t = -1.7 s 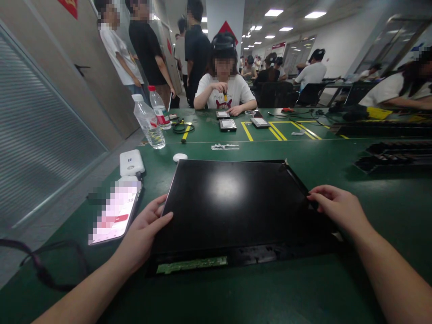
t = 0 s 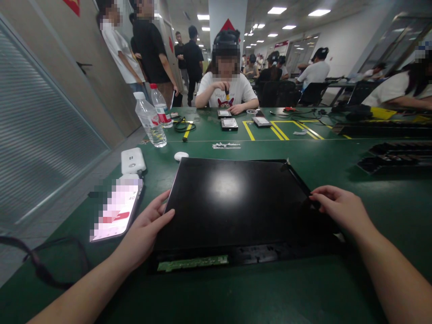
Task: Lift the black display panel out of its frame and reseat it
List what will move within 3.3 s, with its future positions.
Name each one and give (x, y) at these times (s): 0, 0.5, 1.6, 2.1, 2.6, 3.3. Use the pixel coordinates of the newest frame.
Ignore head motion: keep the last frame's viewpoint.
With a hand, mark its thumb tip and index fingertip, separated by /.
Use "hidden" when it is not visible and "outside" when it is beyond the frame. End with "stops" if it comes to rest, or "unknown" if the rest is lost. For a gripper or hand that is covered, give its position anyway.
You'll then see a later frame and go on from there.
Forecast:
left hand: (182, 210)/(177, 190) (176, 209)/(175, 190) (180, 217)/(179, 198) stops

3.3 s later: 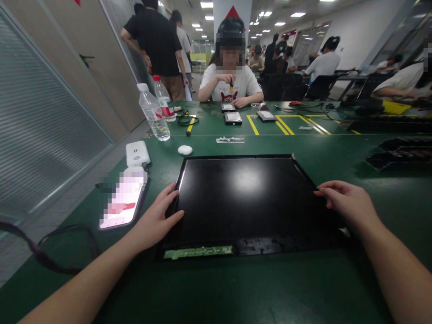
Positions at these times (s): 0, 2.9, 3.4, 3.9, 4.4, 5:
left hand: (183, 209)/(184, 192) (180, 202)/(181, 189) (177, 201)/(178, 188) (173, 200)/(178, 192) (174, 198)/(181, 189) (174, 201)/(172, 184)

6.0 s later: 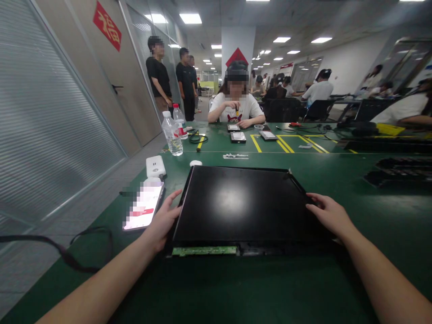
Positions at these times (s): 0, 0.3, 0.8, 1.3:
left hand: (191, 207)/(181, 191) (189, 207)/(194, 195) stops

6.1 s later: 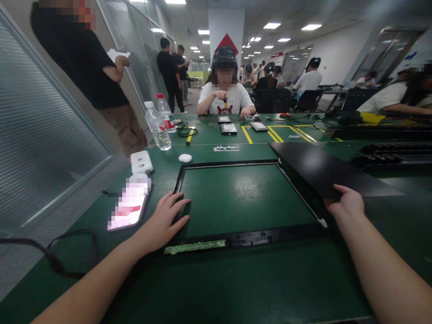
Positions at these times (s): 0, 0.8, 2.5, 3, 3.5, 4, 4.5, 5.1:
black display panel: (329, 168) (330, 169) (248, 185) (223, 190) (222, 190) (228, 193) (235, 192) (237, 193)
left hand: (187, 216)/(190, 201) (187, 216)/(189, 202) (156, 191)/(171, 180) (147, 191)/(153, 178) (151, 190)/(159, 174) (165, 194)/(169, 181) (177, 197)/(181, 182) (180, 200)/(182, 184)

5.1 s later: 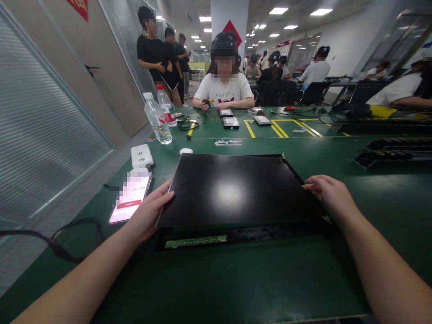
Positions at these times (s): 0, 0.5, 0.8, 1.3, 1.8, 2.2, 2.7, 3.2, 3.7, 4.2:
right hand: (310, 178)/(306, 182) (308, 180)/(304, 183) (306, 181)/(303, 185) (304, 183)/(303, 188) stops

